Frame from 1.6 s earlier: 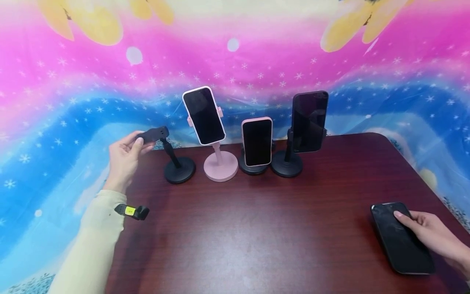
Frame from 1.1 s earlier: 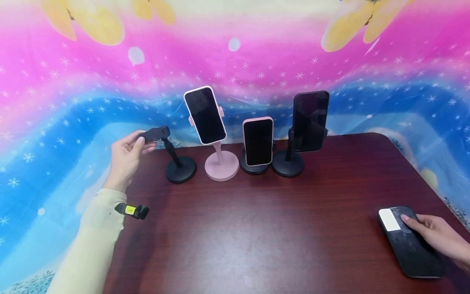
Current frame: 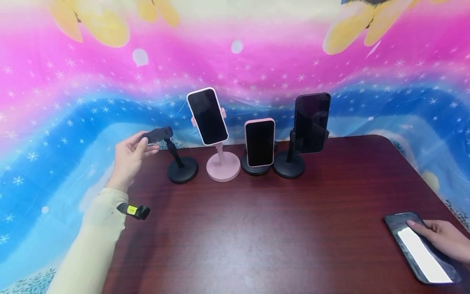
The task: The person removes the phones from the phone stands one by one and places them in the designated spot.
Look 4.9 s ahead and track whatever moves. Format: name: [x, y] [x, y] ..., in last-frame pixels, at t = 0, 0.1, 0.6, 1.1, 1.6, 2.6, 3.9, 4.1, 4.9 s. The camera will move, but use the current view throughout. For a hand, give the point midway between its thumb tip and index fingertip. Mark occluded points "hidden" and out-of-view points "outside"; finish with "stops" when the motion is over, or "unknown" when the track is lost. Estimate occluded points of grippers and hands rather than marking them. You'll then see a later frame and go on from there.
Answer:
left hand: [152, 134] [152, 134] [153, 135] [152, 135] [154, 141] [165, 159] [187, 175] [189, 177] [195, 180]

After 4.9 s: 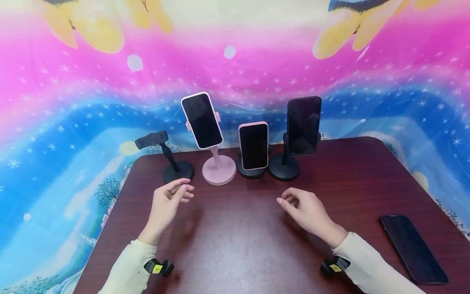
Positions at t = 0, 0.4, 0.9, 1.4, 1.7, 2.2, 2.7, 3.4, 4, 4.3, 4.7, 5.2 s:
left hand: [190, 183] [192, 180] [196, 174] [196, 166] [196, 163] [195, 155] [195, 145] [195, 131] [196, 126] [196, 128] [195, 130] [192, 133]
right hand: [282, 201] [263, 199] [243, 188] [232, 178] [227, 171] [223, 156] [220, 141] [222, 127] [218, 130] [218, 130] [216, 132] [215, 136]

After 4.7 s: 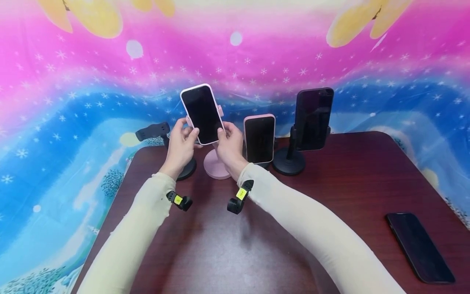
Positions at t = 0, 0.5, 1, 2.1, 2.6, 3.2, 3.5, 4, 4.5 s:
phone in white case: [202, 114] [201, 117] [199, 121] [222, 143] [239, 153] [255, 161] [259, 164] [259, 168] [254, 170]
pink phone stand: [215, 153] [214, 158] [212, 164] [230, 189] [242, 197] [256, 204] [258, 207] stops
left hand: [198, 123] [195, 126] [192, 130] [213, 153] [229, 162] [245, 171] [248, 174] [248, 177] [244, 179]
right hand: [220, 125] [219, 129] [218, 135] [240, 160] [255, 171] [272, 180] [275, 185] [275, 189] [271, 190]

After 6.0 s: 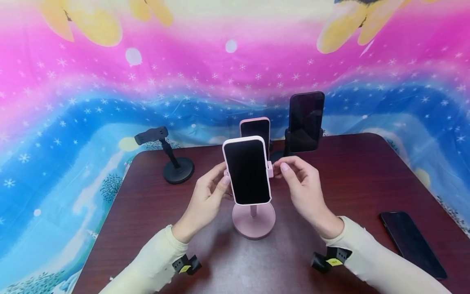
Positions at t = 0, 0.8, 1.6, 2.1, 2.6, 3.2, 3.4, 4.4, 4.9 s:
right hand: [280, 165] [254, 153] [246, 156] [247, 155] [249, 153] [249, 150] stops

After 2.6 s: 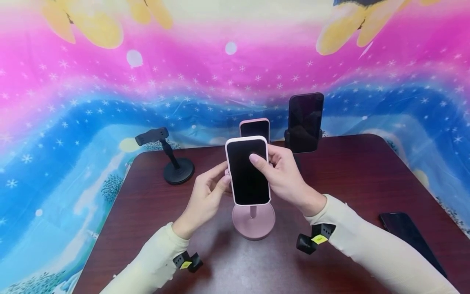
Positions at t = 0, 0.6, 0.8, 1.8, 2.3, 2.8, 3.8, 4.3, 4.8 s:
phone in white case: [248, 171] [249, 170] [249, 171] [249, 170] [250, 169] [249, 167] [248, 159] stops
right hand: [249, 154] [249, 151] [249, 152] [250, 151] [250, 150] [250, 147] [250, 138] [250, 136] [251, 134]

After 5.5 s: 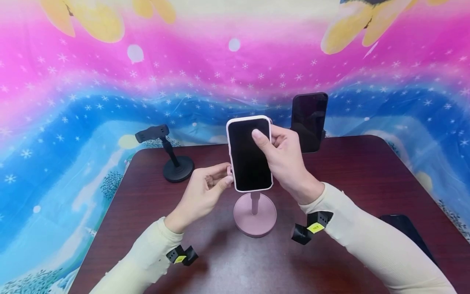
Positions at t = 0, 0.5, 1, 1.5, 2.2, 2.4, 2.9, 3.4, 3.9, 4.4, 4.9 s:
phone in white case: [250, 154] [250, 151] [249, 149] [250, 147] [251, 149] [251, 148] [250, 148] [249, 146] [250, 146] stops
right hand: [252, 130] [253, 128] [252, 125] [253, 123] [253, 123] [253, 123] [253, 123] [252, 122] [252, 121] [251, 119] [250, 116]

